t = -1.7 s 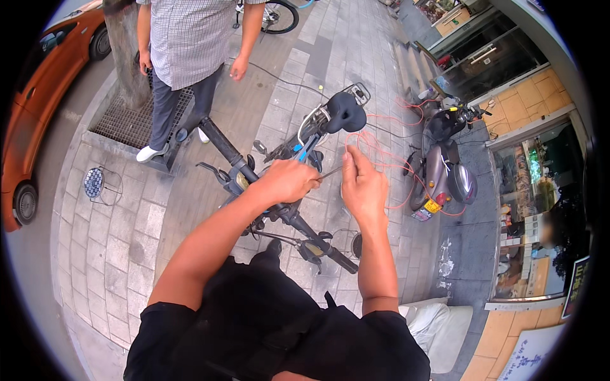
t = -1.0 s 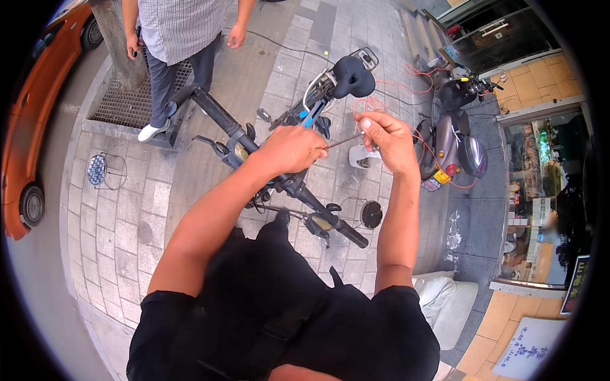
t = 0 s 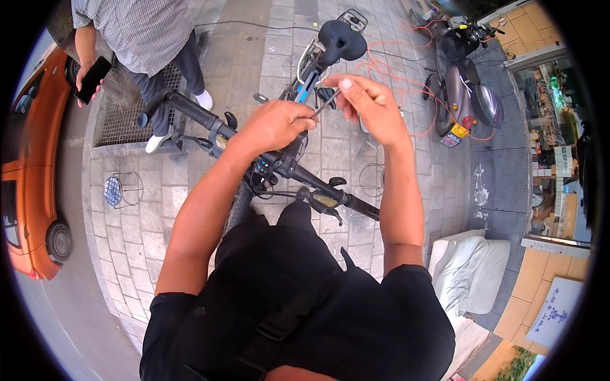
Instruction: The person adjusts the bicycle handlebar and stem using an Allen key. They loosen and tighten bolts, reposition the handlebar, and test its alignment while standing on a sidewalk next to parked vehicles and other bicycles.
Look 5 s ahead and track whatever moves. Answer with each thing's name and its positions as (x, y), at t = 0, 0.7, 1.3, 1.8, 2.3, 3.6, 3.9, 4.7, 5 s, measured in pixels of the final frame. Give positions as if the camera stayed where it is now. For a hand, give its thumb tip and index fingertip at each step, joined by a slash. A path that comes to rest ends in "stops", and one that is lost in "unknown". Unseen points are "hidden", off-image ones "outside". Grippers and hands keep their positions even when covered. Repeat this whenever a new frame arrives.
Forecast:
black and blue bicycle: (300, 98) (301, 103) (300, 103) (293, 97) (293, 109) (285, 113) (285, 112) (283, 114) (277, 117)
metal Allen key: (328, 102) (328, 108) (326, 111) (329, 107) (325, 116) (331, 121) (326, 125) (339, 120) (331, 121)
left hand: (312, 125)/(310, 121) (312, 127)/(310, 123) (312, 128)/(309, 129) (314, 128)/(310, 127) (313, 136)/(308, 134) stops
right hand: (339, 84)/(334, 92) (342, 89)/(339, 84) (324, 81)/(326, 87) (347, 94)/(342, 86) (329, 87)/(331, 88) (349, 100)/(344, 95) (338, 108)/(337, 96) (358, 102)/(353, 101) (351, 105)/(350, 101)

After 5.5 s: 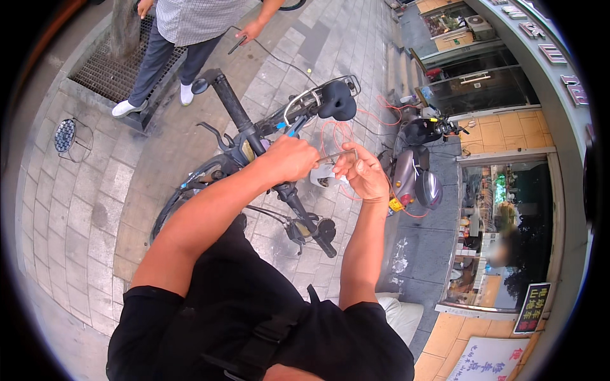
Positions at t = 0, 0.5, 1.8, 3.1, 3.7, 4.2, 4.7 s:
black and blue bicycle: (286, 135) (300, 132) (273, 149) (272, 152) (278, 145) (269, 160) (259, 146)
metal Allen key: (335, 155) (346, 153) (336, 147) (326, 149) (333, 146) (316, 146) hidden
left hand: (313, 164)/(307, 163) (327, 159)/(324, 150) (196, 225)/(186, 212) (193, 229)/(183, 215) (195, 225)/(185, 210) (197, 228)/(185, 214) (191, 212)/(178, 198)
right hand: (363, 159)/(345, 145) (362, 136)/(351, 142) (361, 132)/(356, 148) (356, 136)/(342, 136) (364, 128)/(353, 137) (318, 150)/(324, 134) (260, 168)/(277, 148)

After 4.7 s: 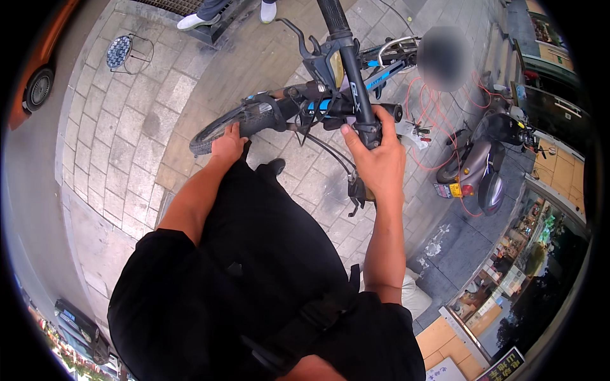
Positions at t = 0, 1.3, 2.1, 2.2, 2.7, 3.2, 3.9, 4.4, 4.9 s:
black and blue bicycle: (345, 97) (337, 76) (330, 73) (339, 71) (344, 88) (350, 108) (326, 77) (324, 93) (342, 111)
left hand: (246, 143)/(235, 124) (214, 144)/(212, 134) (212, 140)/(210, 128) (215, 140)/(210, 126) (237, 38)/(229, 22) outside (219, 160)/(206, 135) (197, 122)/(199, 111) (234, 150)/(231, 138)
right hand: (345, 130)/(371, 112) (343, 94)/(360, 75) (334, 94)/(356, 73) (336, 93)/(360, 72) (327, 123)/(373, 102) (338, 129)/(367, 120) (316, 100)/(344, 76) (328, 116)/(353, 101) (354, 148)/(373, 123)

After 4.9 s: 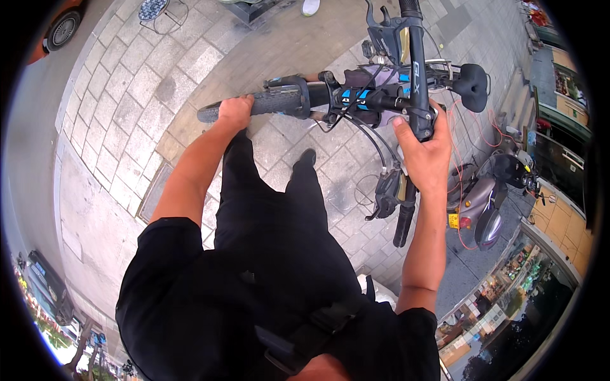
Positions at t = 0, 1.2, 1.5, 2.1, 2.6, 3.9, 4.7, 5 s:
black and blue bicycle: (379, 93) (340, 174) (341, 194) (351, 177) (359, 190) (360, 188) (359, 188) (357, 192)
left hand: (246, 115)/(247, 102) (247, 215)/(242, 207) (229, 184)/(230, 172) (273, 220)/(262, 210) (268, 206)/(261, 200) stops
right hand: (398, 119)/(419, 101) (349, 229)/(366, 202) (355, 232)/(374, 220) (374, 223)/(387, 196) (375, 238)/(389, 221) (382, 234)/(396, 216) stops

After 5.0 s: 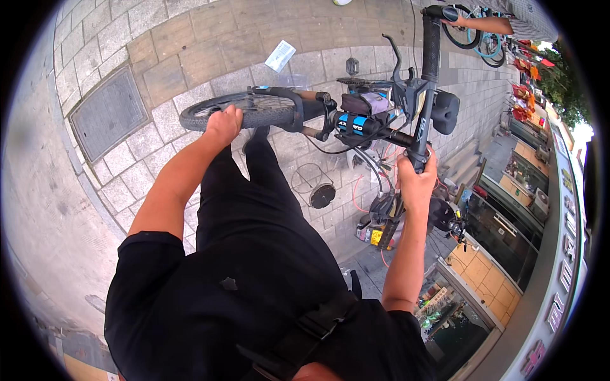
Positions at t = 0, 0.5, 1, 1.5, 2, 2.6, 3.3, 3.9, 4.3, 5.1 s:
black and blue bicycle: (372, 118) (368, 118) (379, 117) (418, 124) (443, 150) (440, 152) (431, 151) (373, 112) stops
metal Allen key: hidden hidden hidden (415, 138) (432, 153) (428, 156) (437, 158) hidden hidden hidden
left hand: (236, 120)/(234, 117) (233, 120)/(231, 116) (236, 126)/(231, 108) (405, 153)/(420, 132) (408, 185)/(424, 154) (403, 186)/(419, 155) (395, 184)/(410, 148) (219, 129)/(213, 109) (213, 123)/(209, 105) (221, 134)/(216, 112)
right hand: (402, 156)/(414, 143) (397, 158)/(410, 144) (398, 154)/(413, 142) (417, 148)/(418, 140) (436, 163)/(436, 154) (431, 163)/(433, 156) (445, 159)/(444, 153) (393, 141)/(412, 125) (396, 147)/(413, 136) (395, 153)/(411, 138)

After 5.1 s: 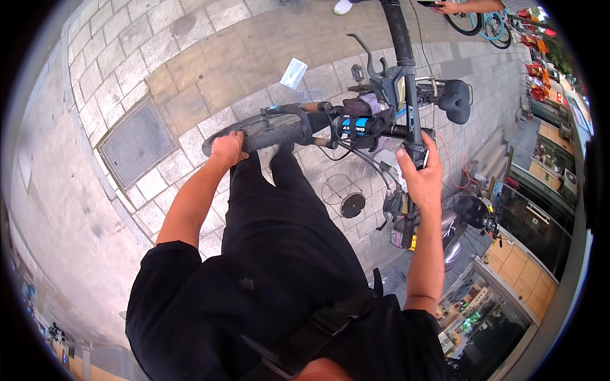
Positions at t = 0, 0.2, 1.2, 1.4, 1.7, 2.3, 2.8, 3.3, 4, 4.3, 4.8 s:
black and blue bicycle: (375, 118) (377, 120) (409, 160) (422, 151) (416, 145) (463, 164) (414, 133) (446, 172) (471, 200) (471, 200) (414, 170)
metal Allen key: hidden hidden hidden hidden hidden (426, 145) hidden hidden (426, 208) (426, 266) (380, 312)
left hand: (245, 156)/(238, 137) (249, 166)/(243, 148) (280, 156)/(271, 156) (350, 216)/(340, 216) (388, 244)/(369, 221) (403, 224)/(391, 205) (377, 234)/(359, 232) (402, 230)/(389, 238) (419, 228)/(410, 239) (416, 231)/(405, 228) (383, 300)/(382, 281)
right hand: (398, 151)/(414, 134) (399, 154)/(414, 135) (405, 140)/(406, 118) (404, 140)/(403, 110) (397, 143)/(397, 112) (425, 148)/(421, 137) (386, 150)/(380, 145) (408, 160)/(398, 133) (431, 202)/(423, 205) (437, 246)/(436, 257) (377, 188)/(371, 189)

